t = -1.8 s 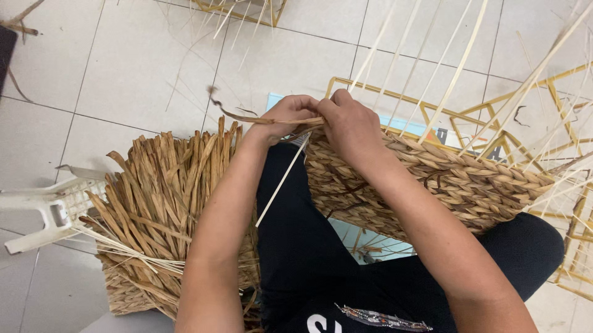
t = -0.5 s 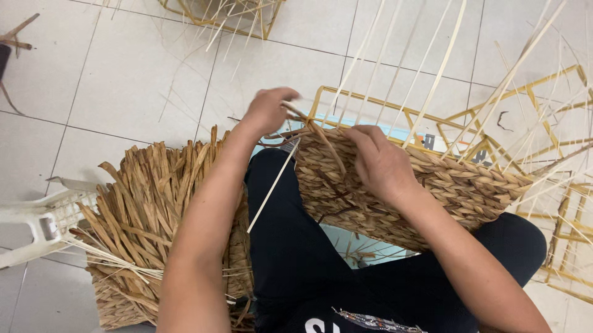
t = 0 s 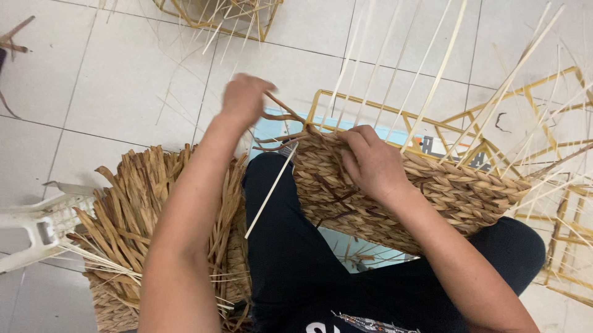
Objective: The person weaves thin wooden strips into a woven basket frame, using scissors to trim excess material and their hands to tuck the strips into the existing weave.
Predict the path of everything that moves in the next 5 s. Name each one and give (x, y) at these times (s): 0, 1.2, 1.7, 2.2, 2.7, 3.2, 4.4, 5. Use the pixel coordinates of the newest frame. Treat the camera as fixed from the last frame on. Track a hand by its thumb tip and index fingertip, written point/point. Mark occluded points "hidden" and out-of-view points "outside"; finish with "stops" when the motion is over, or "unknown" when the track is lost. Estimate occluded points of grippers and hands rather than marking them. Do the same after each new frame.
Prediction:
long brown dried fiber strand: (283, 105) (360, 136) (380, 158) (378, 168) (357, 202) (345, 206) (365, 196) (362, 204)
left hand: (263, 99)/(273, 94) (390, 189)/(391, 159) (298, 143)/(292, 141) (297, 125)/(295, 120) (300, 116)/(301, 112) (299, 117)/(301, 114) (301, 113)/(310, 119) (301, 113)/(305, 109)
right hand: (344, 152)/(342, 135) (351, 141)/(360, 148) (347, 138)/(348, 146) (342, 146)/(344, 147) (322, 171)/(331, 163) (306, 177)/(315, 169) (314, 108)/(337, 119) (310, 102)/(319, 83)

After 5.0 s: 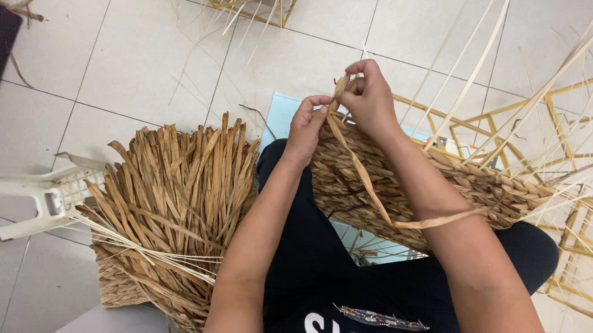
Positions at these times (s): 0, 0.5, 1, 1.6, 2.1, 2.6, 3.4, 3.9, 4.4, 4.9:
woven basket with yellow frame: (422, 178) (422, 178) (421, 178) (422, 179) (424, 179) (419, 185) (418, 193) (437, 197) (427, 198) (417, 195)
long brown dried fiber strand: (378, 203) (394, 205) (400, 30) (414, 82) (338, 87) (245, 124) (311, 137) stops
thin pale wooden strip: hidden hidden hidden hidden (469, 85) (469, 85) (469, 85) (370, 140) (371, 139) (370, 132)
left hand: (327, 107)/(331, 103) (328, 108)/(331, 107) (325, 110)/(327, 110) (321, 114)/(327, 110) (317, 114)/(311, 113) (183, 144)/(170, 129) (512, 171)/(515, 168) (445, 176)/(461, 171) (436, 184)/(443, 178) (437, 174)/(439, 166)
right hand: (338, 96)/(349, 78) (356, 116)/(348, 96) (343, 102)/(352, 94) (341, 108)/(346, 112) (351, 110)/(353, 106) (521, 196)/(520, 194) (527, 209)/(539, 195) (473, 214)/(483, 194) (449, 216)/(461, 192) (427, 209)/(452, 176)

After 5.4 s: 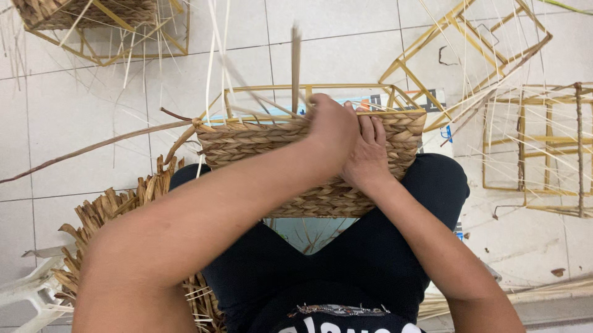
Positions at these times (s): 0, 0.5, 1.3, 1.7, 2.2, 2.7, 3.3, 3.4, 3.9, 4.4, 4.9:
woven basket with yellow frame: (310, 157) (314, 158) (319, 157) (313, 158) (317, 155) stops
thin pale wooden strip: (303, 116) (328, 121) (336, 111) (324, 135) (311, 152) (314, 173) (363, 186) (394, 175) (387, 134) (377, 122) (373, 87)
left hand: (326, 158)/(341, 115) (307, 172)/(314, 135) (326, 155)/(319, 124) (315, 168)/(311, 147) (302, 178)/(306, 171) (313, 183)/(316, 166) (360, 211)/(359, 182) (368, 201)/(365, 188) (348, 120)/(354, 115) (352, 112)/(352, 108) (327, 92)/(329, 88)
right hand: (331, 156)/(342, 115) (322, 160)/(344, 114) (346, 110)/(343, 105) (338, 112)/(334, 106) (339, 95)/(341, 96) (339, 84)/(341, 79) (357, 137)/(366, 139) (362, 148)/(364, 147) (392, 132)/(400, 137) (387, 121)/(395, 128) (378, 88)/(381, 94)

